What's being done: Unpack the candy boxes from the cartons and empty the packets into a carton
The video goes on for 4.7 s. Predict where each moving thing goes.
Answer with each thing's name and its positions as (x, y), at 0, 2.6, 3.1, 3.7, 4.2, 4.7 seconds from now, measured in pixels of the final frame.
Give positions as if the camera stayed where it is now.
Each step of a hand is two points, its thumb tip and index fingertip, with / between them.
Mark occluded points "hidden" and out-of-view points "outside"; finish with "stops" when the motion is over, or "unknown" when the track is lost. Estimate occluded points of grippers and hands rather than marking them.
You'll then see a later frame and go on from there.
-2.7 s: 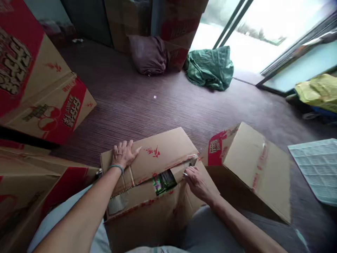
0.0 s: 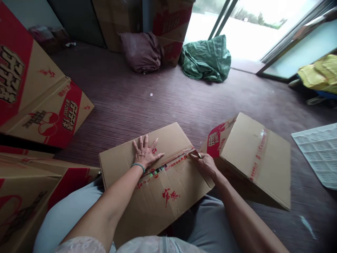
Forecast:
brown cardboard carton with red print: (156, 177) (160, 178) (155, 165) (177, 162) (180, 162) (164, 169)
small utility knife: (196, 154) (212, 196) (198, 151) (193, 125) (218, 173) (200, 149)
left hand: (162, 154)/(157, 139) (130, 147)/(120, 144) (121, 148)/(112, 154) (156, 160)/(152, 165) (144, 125)/(139, 132) (114, 158)/(112, 162)
right hand: (191, 154)/(193, 160) (208, 185)/(210, 184) (198, 151)/(201, 148) (198, 129)/(196, 121) (217, 170)/(220, 173) (200, 150)/(204, 144)

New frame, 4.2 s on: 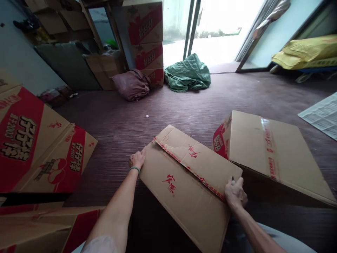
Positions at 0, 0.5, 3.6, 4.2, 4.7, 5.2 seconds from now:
brown cardboard carton with red print: (189, 179) (173, 192) (172, 210) (165, 189) (164, 183) (167, 188)
small utility knife: (233, 181) (205, 160) outside (160, 134) (158, 136) (176, 145)
left hand: (143, 150)/(141, 158) (120, 194)/(119, 199) (134, 214)/(121, 207) (138, 203)/(125, 198) stops
right hand: (230, 179)/(235, 180) (205, 161)/(207, 153) outside (161, 134)/(158, 125) (158, 136)/(160, 138) (180, 153)/(180, 157)

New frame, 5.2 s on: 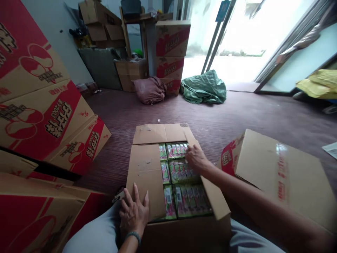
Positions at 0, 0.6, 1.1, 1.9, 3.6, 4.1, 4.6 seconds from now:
brown cardboard carton with red print: (173, 186) (177, 187) (177, 190) (181, 203) (174, 184) (175, 176) (175, 175)
small utility knife: (187, 149) (215, 160) (212, 172) (220, 181) hidden hidden hidden
left hand: (145, 194)/(134, 185) (146, 194)/(134, 185) (153, 195)/(148, 184) (118, 194)/(121, 176) (111, 157)/(102, 163) (117, 147)/(110, 152) (136, 151)/(130, 153)
right hand: (191, 157)/(189, 161) (216, 161)/(212, 153) (215, 174)/(209, 162) (218, 178)/(212, 178) unknown

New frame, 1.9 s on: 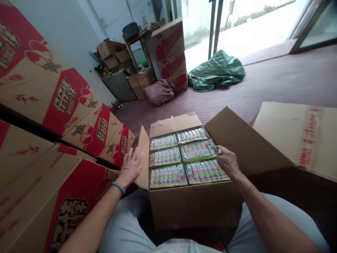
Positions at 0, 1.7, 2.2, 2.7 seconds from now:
brown cardboard carton with red print: (185, 169) (187, 164) (187, 158) (187, 157)
left hand: (141, 166)/(142, 156) (136, 149)/(131, 154) (139, 142)/(135, 147) (153, 143)/(149, 146)

